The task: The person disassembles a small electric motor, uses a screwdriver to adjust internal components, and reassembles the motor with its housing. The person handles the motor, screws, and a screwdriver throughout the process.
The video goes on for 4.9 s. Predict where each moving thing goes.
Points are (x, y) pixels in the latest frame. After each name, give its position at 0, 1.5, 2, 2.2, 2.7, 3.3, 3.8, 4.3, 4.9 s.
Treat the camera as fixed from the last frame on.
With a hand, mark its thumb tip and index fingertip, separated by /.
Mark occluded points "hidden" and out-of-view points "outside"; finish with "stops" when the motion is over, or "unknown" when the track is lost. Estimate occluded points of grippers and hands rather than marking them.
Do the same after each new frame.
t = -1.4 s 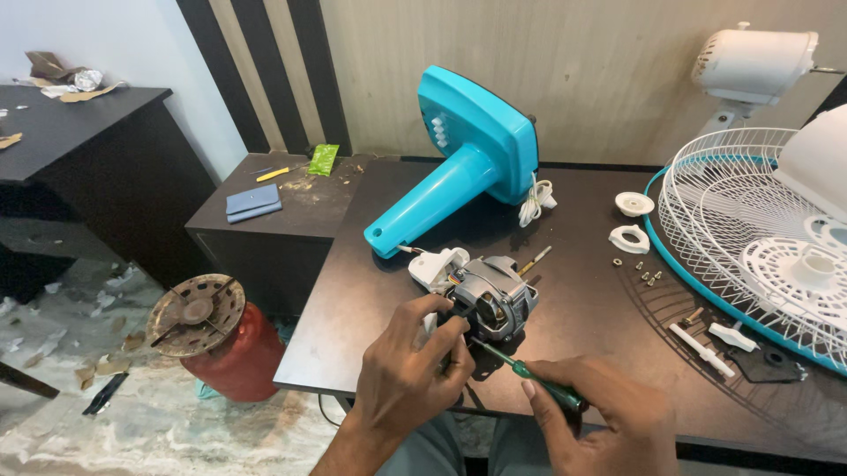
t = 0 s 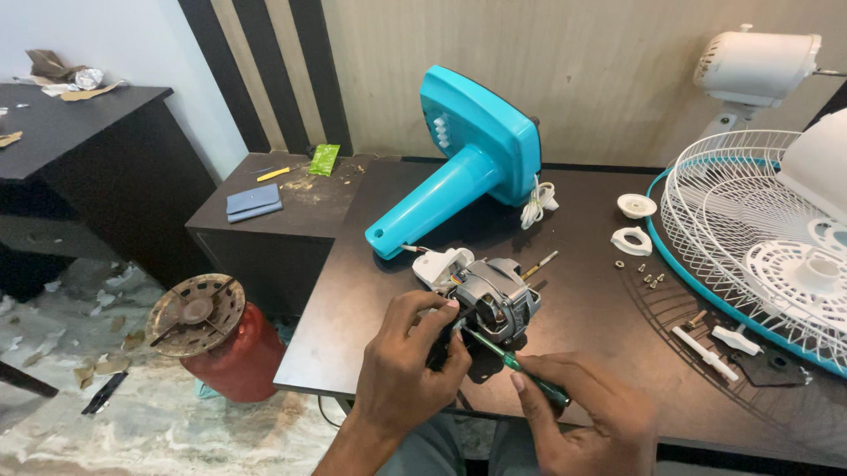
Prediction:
grey metal fan motor: (495, 299) (491, 283) (493, 283) (492, 280) (489, 274) (494, 264) stops
green-handled screwdriver: (524, 372) (565, 288) (471, 365) (471, 354) (482, 336) (481, 334) stops
left hand: (456, 339)/(452, 306) (439, 293)/(456, 253) (446, 296)/(459, 256) (447, 298)/(460, 257) (448, 299)/(460, 257) (448, 291)/(453, 256) (445, 286)/(450, 255) stops
right hand: (524, 378)/(528, 363) (540, 294)/(554, 271) (459, 372)/(463, 350) (465, 361)/(465, 339) (467, 343)/(463, 319) (470, 339)/(465, 319) (470, 343)/(465, 317) (463, 336)/(465, 312) (462, 335)/(465, 315)

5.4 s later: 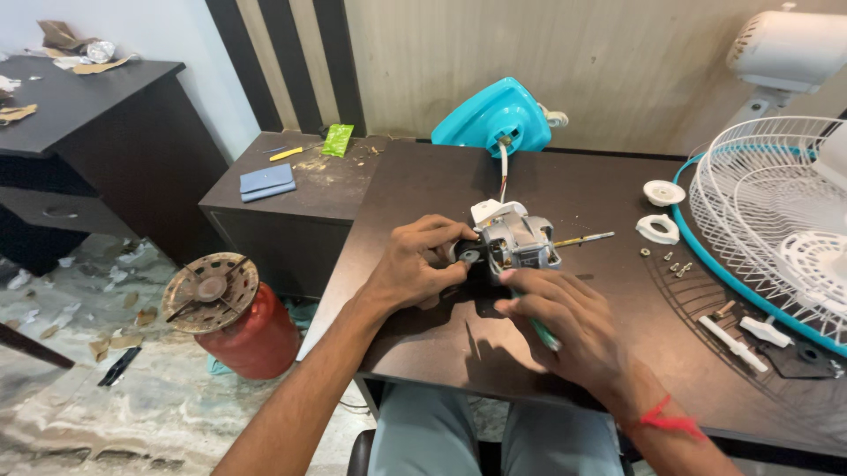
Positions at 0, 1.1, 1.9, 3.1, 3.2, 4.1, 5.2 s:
green-handled screwdriver: (533, 319) (811, 350) (765, 353) (515, 332) (510, 325) (490, 312) (499, 308)
white plastic gear shaft: (733, 344) (733, 344) (710, 338) (485, 282) (479, 275) (469, 268) (471, 262)
right hand: (506, 316)/(514, 299) (794, 361)/(779, 321) (709, 359)/(722, 326) (492, 310)/(497, 294) (484, 304)/(491, 288) (466, 295)/(471, 271) (471, 290)/(487, 270)

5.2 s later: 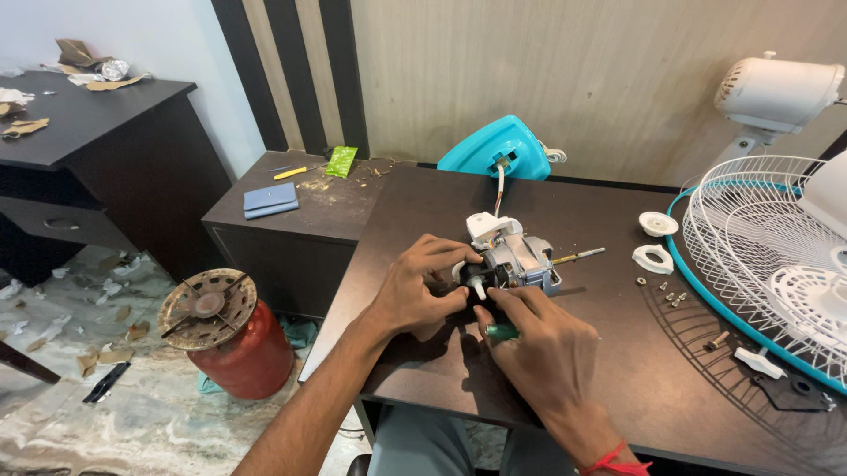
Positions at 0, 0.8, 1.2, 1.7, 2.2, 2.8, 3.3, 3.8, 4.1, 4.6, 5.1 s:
green-handled screwdriver: (507, 332) (629, 326) (651, 333) (633, 331) stops
black plastic gearbox cover: (791, 391) (791, 391) (791, 391) (798, 394) (791, 394) (791, 378) (690, 337) (516, 312) (492, 297) (535, 258) (537, 184)
right hand: (479, 313)/(495, 294) (612, 337)/(618, 312) (631, 339)/(643, 312) (776, 415)/(816, 402) (766, 410)/(819, 413) (759, 408)/(825, 393) (708, 344)/(693, 310) (524, 324)/(523, 288) (496, 304)/(493, 266) (537, 261)/(541, 238) (543, 139)/(533, 174)

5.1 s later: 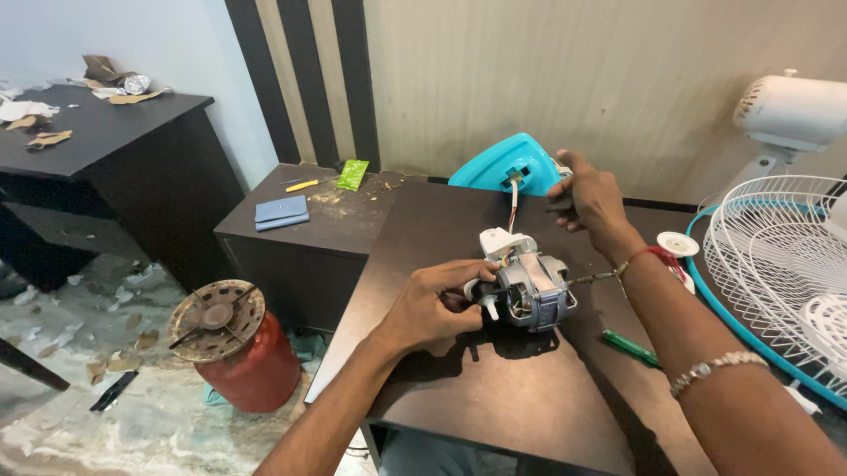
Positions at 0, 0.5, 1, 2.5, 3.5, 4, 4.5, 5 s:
grey metal fan motor: (532, 291) (531, 291) (531, 304) (539, 353) (528, 354) (534, 348) (538, 343) (555, 335)
turquoise fan base with neck: (511, 168) (497, 164) (507, 139) (473, 169) (488, 180) stops
white plastic gear shaft: (490, 305) (488, 304) (489, 304) (483, 339) (470, 336) (480, 341) (482, 335) (501, 316)
black plastic gearbox cover: (560, 204) (535, 200) (553, 197) (594, 253) (591, 325) (589, 316) (592, 313) (615, 302)
left hand: (477, 313)/(489, 281) (478, 309)/(489, 278) (478, 305)/(488, 276) (477, 340)/(482, 308) (457, 336)/(475, 306) (462, 340)/(486, 306) (480, 363)/(500, 307) (496, 363)/(518, 291)
right hand: (565, 158)/(553, 193) (513, 160)/(518, 187) (529, 153)/(532, 173) (569, 209)/(558, 236) (560, 404)/(563, 317) (562, 381)/(566, 310) (566, 375)/(566, 309) (592, 351)/(580, 299)

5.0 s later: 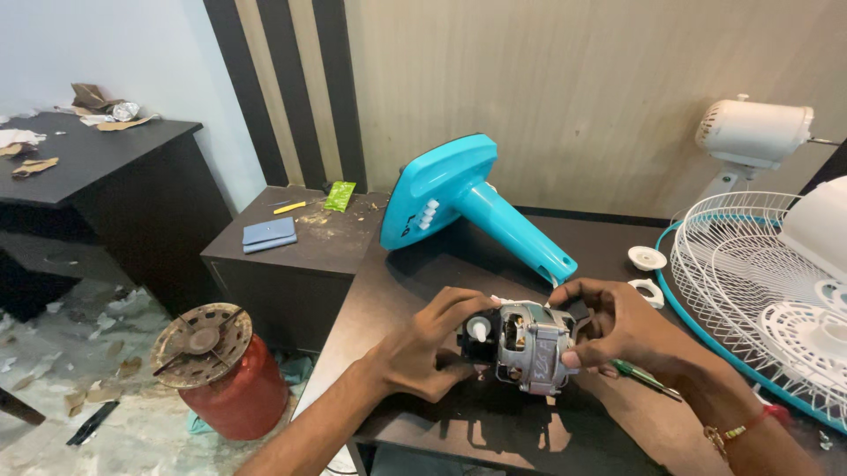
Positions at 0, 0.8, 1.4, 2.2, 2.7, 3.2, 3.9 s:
grey metal fan motor: (529, 346) (550, 349) (530, 323) (504, 312) (502, 325) (491, 320) (501, 314)
white plastic gear shaft: (479, 329) (499, 329) (480, 307) (472, 297) (470, 295) (481, 294) (480, 295)
black plastic gearbox cover: (582, 313) (595, 308) (626, 267) (520, 303) (491, 294) (478, 304) (478, 306)
left hand: (475, 376)/(493, 305) (535, 396)/(526, 297) (525, 370)/(499, 285) (523, 359)/(490, 276) (524, 356)/(490, 283) (520, 352)/(489, 272) (512, 346)/(485, 278)
right hand: (564, 361)/(554, 312) (588, 324)/(566, 304) (646, 265)/(617, 249) (526, 312)/(537, 276) (500, 306)/(498, 273) (487, 311)/(491, 286) (472, 351)/(472, 248)

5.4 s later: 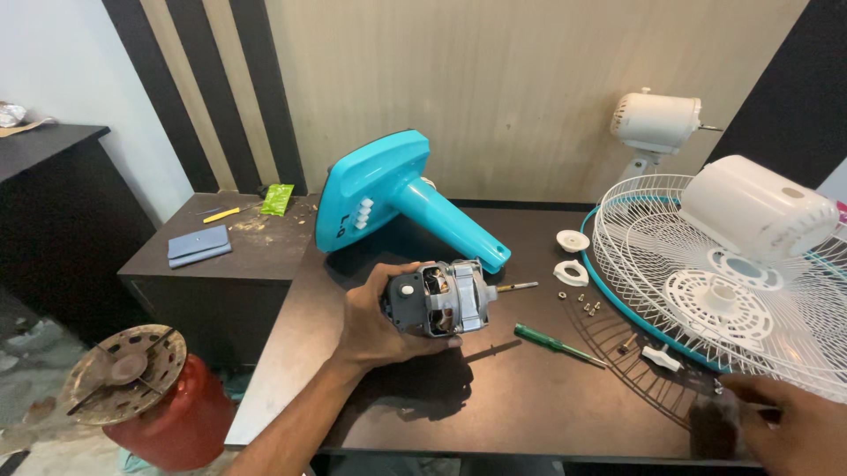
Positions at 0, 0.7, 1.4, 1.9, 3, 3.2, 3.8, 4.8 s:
grey metal fan motor: (450, 297) (450, 300) (450, 300) (436, 301) (440, 309) (438, 311) (445, 302) (449, 303)
small metal screw: (719, 389) (707, 379) (558, 318) (451, 287) (421, 278) stops
right hand: (728, 406)/(725, 378) (708, 386)/(717, 379) (564, 330)/(564, 310) (459, 296)/(456, 275) (424, 280)/(422, 209) (428, 285)/(420, 210) (480, 294)/(488, 258) (696, 391)/(717, 384)

